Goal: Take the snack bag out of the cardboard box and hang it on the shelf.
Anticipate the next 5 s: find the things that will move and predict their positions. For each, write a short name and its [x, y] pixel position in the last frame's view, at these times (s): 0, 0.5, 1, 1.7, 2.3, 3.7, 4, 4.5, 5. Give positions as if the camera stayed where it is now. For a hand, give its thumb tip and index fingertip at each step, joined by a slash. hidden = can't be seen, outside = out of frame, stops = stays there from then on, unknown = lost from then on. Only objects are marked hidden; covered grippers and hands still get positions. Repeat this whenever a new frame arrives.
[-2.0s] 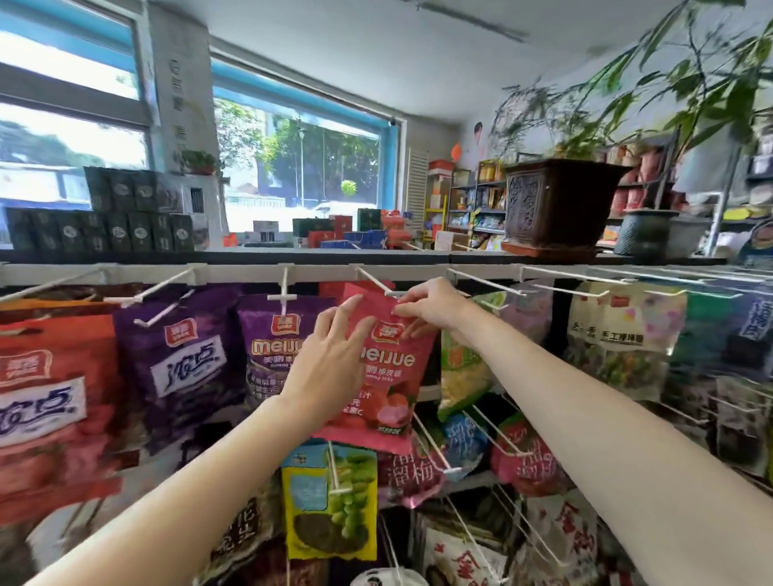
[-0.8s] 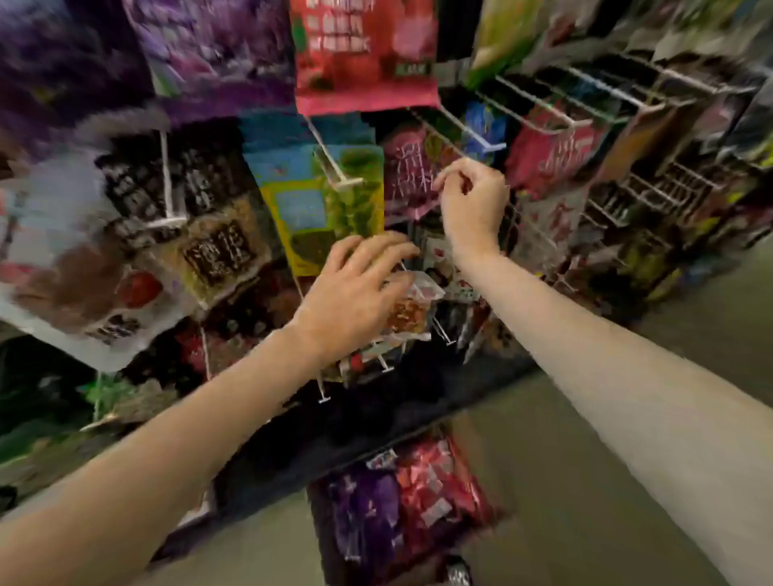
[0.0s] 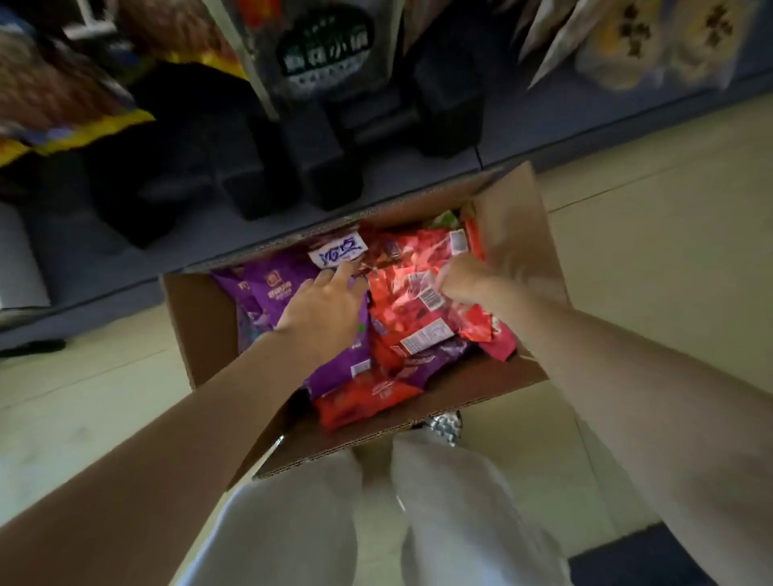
red strawberry candy bag: [411, 312] [467, 304] hidden hidden hidden hidden hidden hidden hidden
left hand: [351, 303]/[362, 270] [454, 336]/[409, 280] unknown
right hand: [447, 280]/[442, 291] [413, 273]/[417, 263] unknown

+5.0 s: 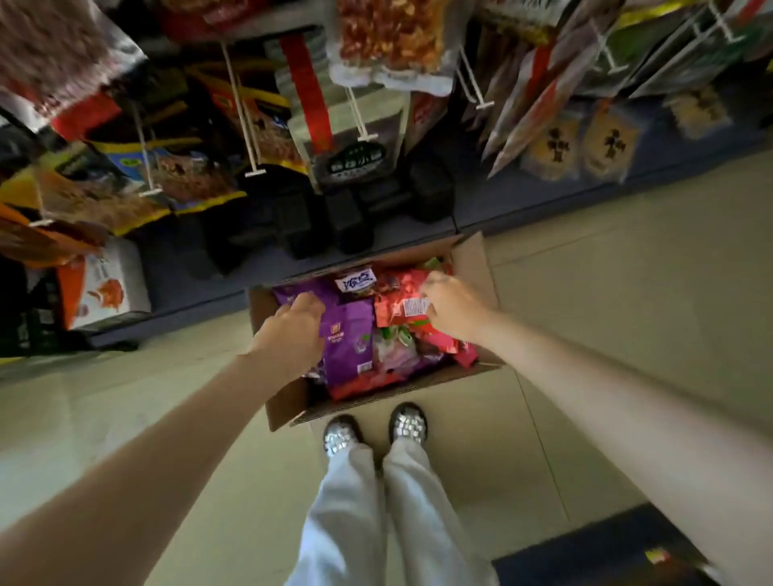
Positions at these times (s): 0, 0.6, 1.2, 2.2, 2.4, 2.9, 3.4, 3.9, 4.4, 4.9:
purple Meijue grape gummy bag: [349, 342] [349, 342] [312, 230] hidden hidden hidden hidden hidden hidden hidden
left hand: [316, 334]/[321, 300] [309, 321]/[316, 310] [292, 196]/[319, 145] unknown
right hand: [433, 304]/[422, 296] [349, 325]/[344, 316] [257, 102]/[309, 158] unknown

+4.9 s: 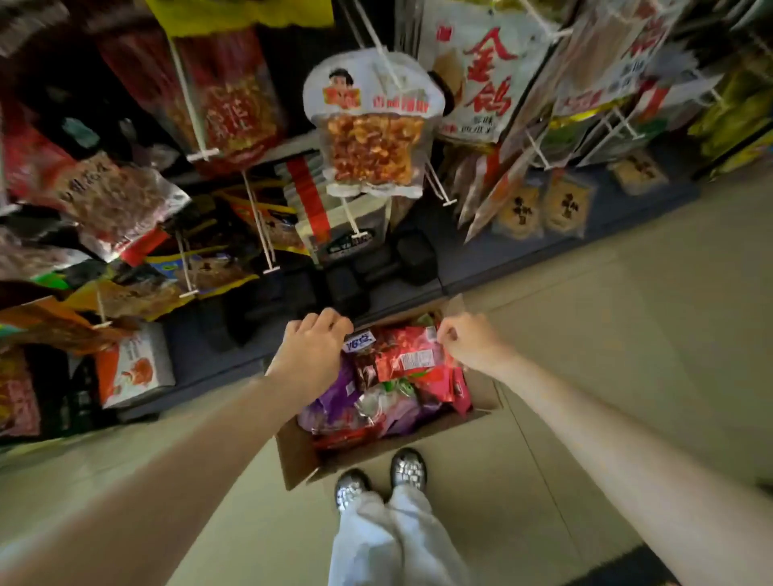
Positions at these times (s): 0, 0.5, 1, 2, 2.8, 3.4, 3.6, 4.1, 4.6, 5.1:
left hand: [331, 345]/[352, 313] [310, 392]/[309, 373] [299, 396]/[300, 380] unknown
right hand: [448, 336]/[436, 345] [362, 384]/[342, 365] [329, 382]/[319, 367] unknown

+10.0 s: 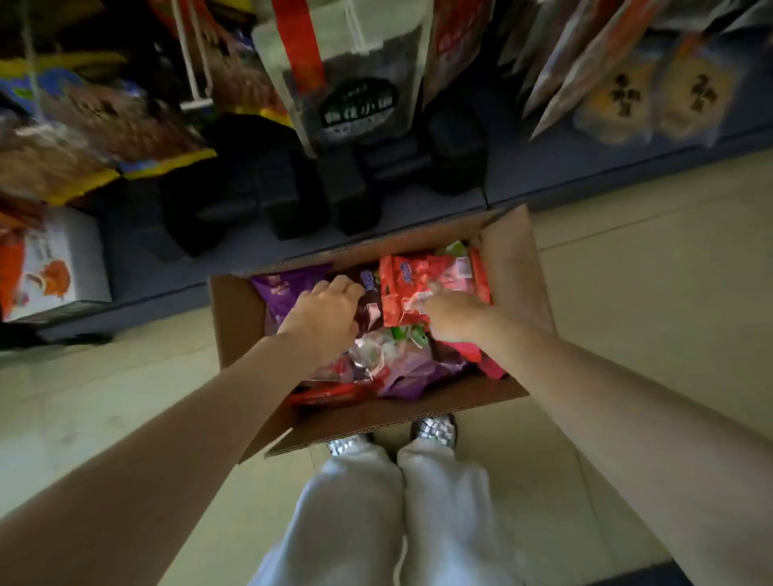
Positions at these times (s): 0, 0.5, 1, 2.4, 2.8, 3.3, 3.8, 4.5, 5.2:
red strawberry candy bag: [429, 286] [429, 286] [323, 354] hidden hidden hidden hidden hidden hidden
left hand: [350, 316]/[359, 280] [363, 338]/[368, 316] [340, 221]/[358, 184] unknown
right hand: [443, 319]/[407, 297] [398, 348]/[380, 311] [432, 123]/[375, 162] unknown

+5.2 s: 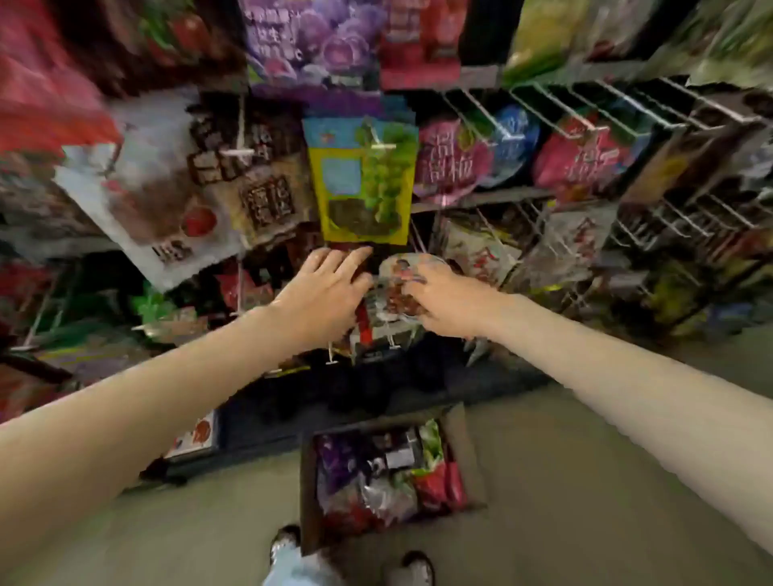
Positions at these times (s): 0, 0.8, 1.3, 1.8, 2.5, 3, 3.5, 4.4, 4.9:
dark red candy bag: [394, 451] [398, 452] [385, 442] [428, 246] outside outside outside outside hidden
left hand: [328, 329]/[349, 291] [380, 467]/[381, 455] [383, 476]/[379, 447] [376, 266]/[383, 256] outside outside outside [72, 5]/outside [372, 367]/[386, 341]
right hand: [421, 306]/[404, 282] [416, 466]/[413, 459] [400, 442]/[399, 439] [479, 247]/[495, 251] outside outside outside [190, 105]/[145, 51] [430, 373]/[409, 355]

